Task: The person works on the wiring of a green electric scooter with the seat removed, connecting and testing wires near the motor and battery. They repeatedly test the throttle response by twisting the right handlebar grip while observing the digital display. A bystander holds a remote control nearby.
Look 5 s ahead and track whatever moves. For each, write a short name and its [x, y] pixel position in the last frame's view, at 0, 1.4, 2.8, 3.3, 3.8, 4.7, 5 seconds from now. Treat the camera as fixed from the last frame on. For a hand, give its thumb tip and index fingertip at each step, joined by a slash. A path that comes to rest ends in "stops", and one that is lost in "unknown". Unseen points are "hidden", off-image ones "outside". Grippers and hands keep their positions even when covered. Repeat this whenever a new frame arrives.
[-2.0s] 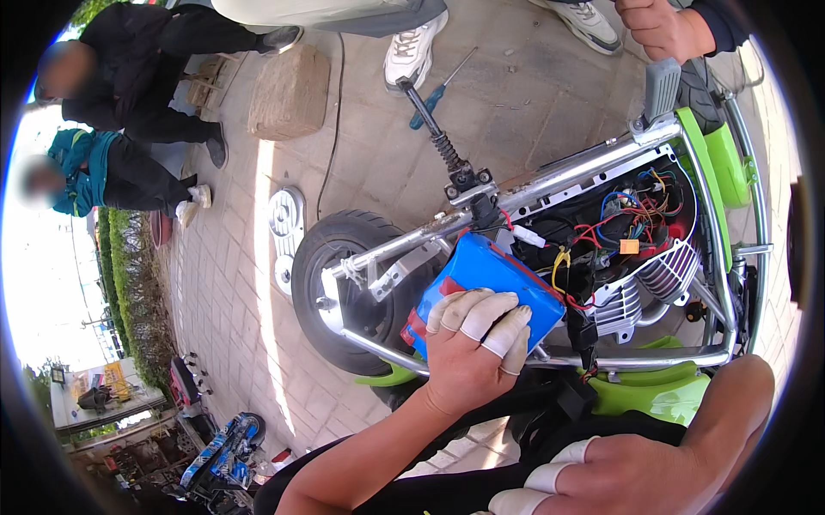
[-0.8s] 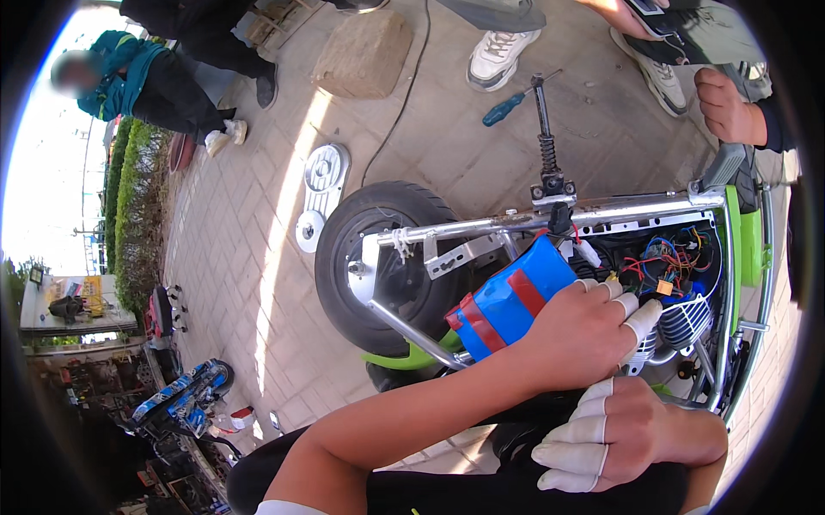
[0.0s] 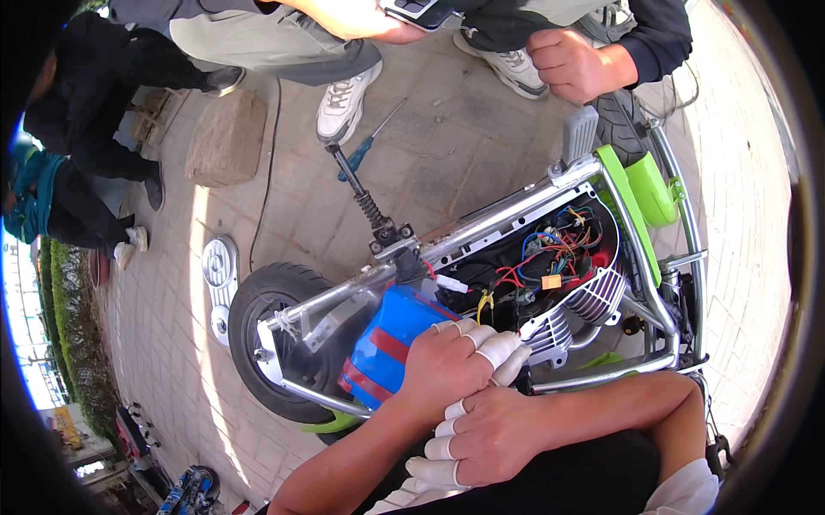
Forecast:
left hand: [518, 352]/[511, 340] [468, 282]/[497, 264] [461, 281]/[477, 253] [465, 273]/[469, 245] [466, 271]/[476, 255] [465, 275]/[459, 263] [465, 272]/[465, 265]
right hand: [451, 475]/[424, 463] [566, 307]/[567, 279] [520, 331]/[501, 305] [525, 337]/[516, 322] [524, 339]/[516, 326] [549, 297]/[553, 271] [552, 294]/[553, 268]

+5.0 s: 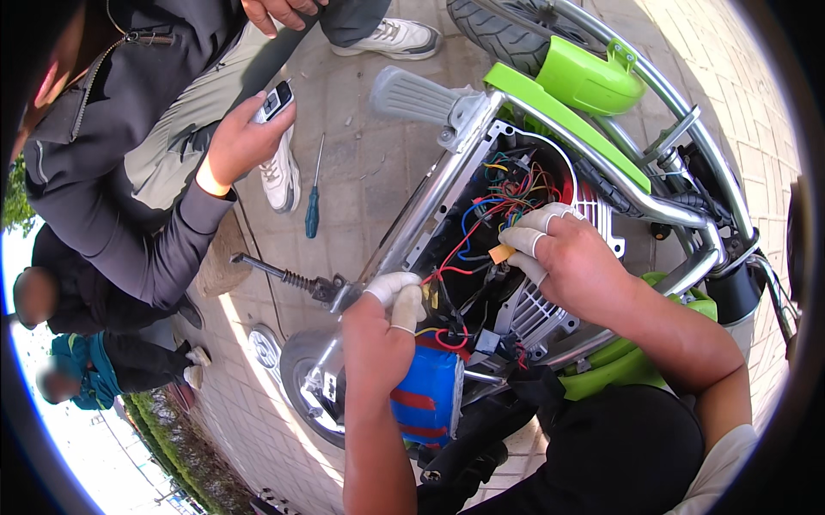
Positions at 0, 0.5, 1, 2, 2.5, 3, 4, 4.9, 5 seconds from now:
left hand: [412, 290]/[413, 280] [407, 285]/[406, 268] [402, 292]/[401, 264] [408, 290]/[405, 265] stops
right hand: [523, 262]/[506, 236] [523, 265]/[512, 239] [507, 304]/[457, 273] [508, 333]/[486, 316] [509, 338]/[488, 323] [509, 336]/[484, 320] [506, 338]/[485, 322] [502, 339]/[477, 322] [502, 339]/[477, 322]

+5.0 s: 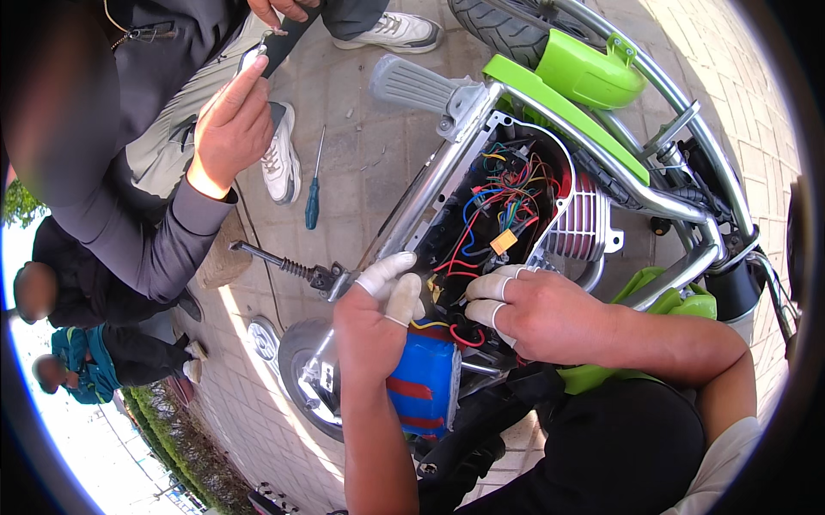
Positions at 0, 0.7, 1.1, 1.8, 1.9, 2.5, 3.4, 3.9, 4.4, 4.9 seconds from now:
left hand: [412, 281]/[408, 256] [412, 282]/[409, 259] [416, 281]/[412, 260] [415, 279]/[412, 258] [416, 279]/[412, 259] [417, 279]/[414, 261] [502, 196]/[502, 177] [509, 201]/[504, 185] [480, 196]/[485, 174] [474, 170]/[475, 159]
right hand: [500, 329]/[475, 312] [497, 333]/[470, 314] [507, 334]/[466, 315] [500, 327]/[463, 303] [500, 326]/[464, 301] [533, 176]/[544, 153] [540, 186]/[530, 171] [539, 185]/[529, 179] [544, 185]/[535, 174] [546, 199]/[534, 179]

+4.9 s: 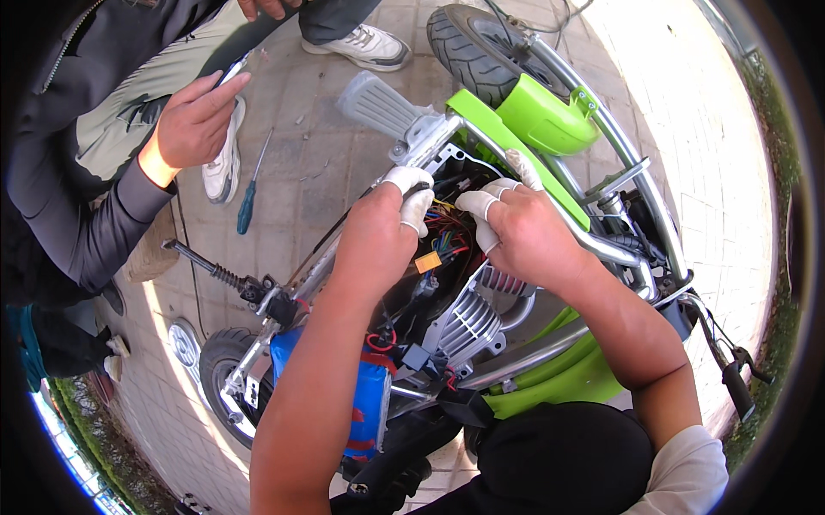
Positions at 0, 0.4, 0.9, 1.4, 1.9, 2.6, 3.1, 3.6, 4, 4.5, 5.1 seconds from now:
bundle of thin multicolored wires: [447, 221] [448, 215] [461, 202] [467, 195] [469, 191] [468, 190] [464, 194] [467, 197] [468, 201] stops
left hand: [420, 197]/[421, 187] [431, 183]/[432, 175] [437, 216]/[434, 187] [456, 203]/[455, 196] [477, 229]/[471, 210] [469, 220]/[458, 209] [465, 219]/[452, 210] [473, 225]/[456, 217] [469, 230]/[454, 217] [469, 241]/[464, 222] [459, 235]/[470, 220]
right hand: [486, 234]/[477, 213] [469, 226]/[478, 214] [474, 213]/[475, 198] [474, 198]/[473, 199] [469, 202]/[472, 197] [472, 189]/[474, 203] [468, 195]/[476, 215] [475, 196]/[487, 217] [475, 201]/[487, 220] [475, 191]/[474, 205] [471, 191]/[469, 205]

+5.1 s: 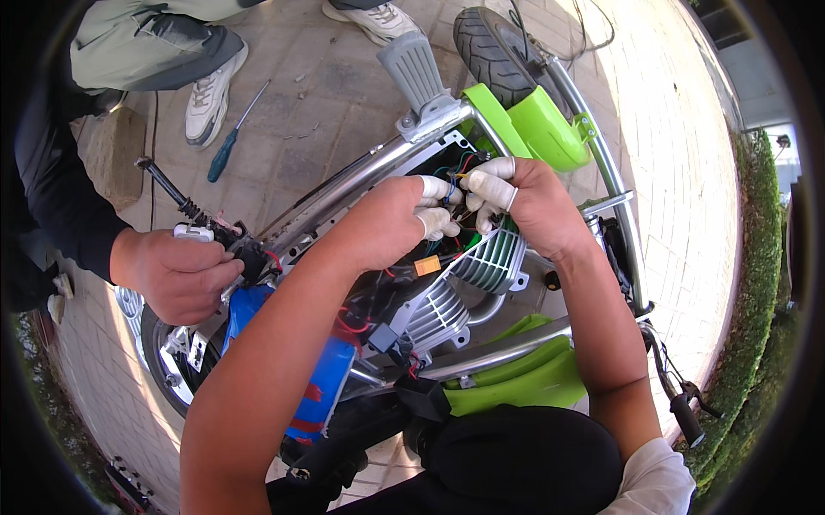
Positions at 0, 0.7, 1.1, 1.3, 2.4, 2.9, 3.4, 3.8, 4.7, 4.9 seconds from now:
bundle of thin multicolored wires: [459, 191] [459, 190] [460, 190] [459, 189] [467, 201] [401, 193] [384, 148] [379, 149] [442, 194] [439, 200]
black throttle grip: hidden hidden hidden hidden hidden [559, 414] [501, 389] [505, 392] [517, 404] [517, 404]
left hand: [445, 221]/[457, 209] [452, 230]/[457, 206] [447, 228]/[453, 210] [446, 229]/[453, 211] [445, 228]/[453, 205] [388, 187]/[396, 165] [368, 138]/[378, 125] [370, 139]/[379, 127] [412, 198]/[420, 182] [412, 203]/[420, 188]
right hand: [470, 179]/[464, 193] [472, 176]/[465, 194] [479, 179]/[467, 191] [481, 186]/[466, 190] [508, 222]/[517, 187] [609, 393]/[605, 384] [508, 375]/[509, 374] [509, 373]/[508, 378] [550, 394]/[555, 392] [597, 377]/[606, 359]

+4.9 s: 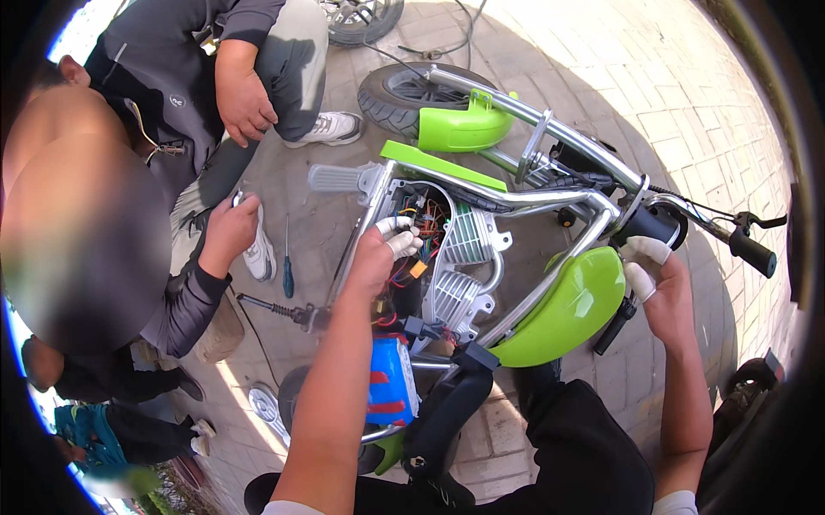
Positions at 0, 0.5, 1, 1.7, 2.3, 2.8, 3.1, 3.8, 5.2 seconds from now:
bundle of thin multicolored wires: [423, 223] [420, 219] [429, 216] [429, 223] [431, 222] [418, 223] [400, 216] [386, 210] [421, 218]
left hand: [406, 236]/[407, 224] [413, 226]/[416, 221] [418, 214]/[416, 210] [423, 227]/[427, 225] [422, 220]/[426, 216] [403, 229]/[396, 198] [392, 226]/[381, 196] [372, 214]/[363, 188] [398, 230]/[393, 197]
right hand: [621, 273]/[623, 252] [432, 226]/[436, 212] [433, 210]/[431, 199] [439, 216]/[432, 210] [436, 216]/[431, 206] [653, 312]/[656, 305] [608, 326]/[609, 324] [596, 317]/[598, 320] [607, 322]/[620, 328]

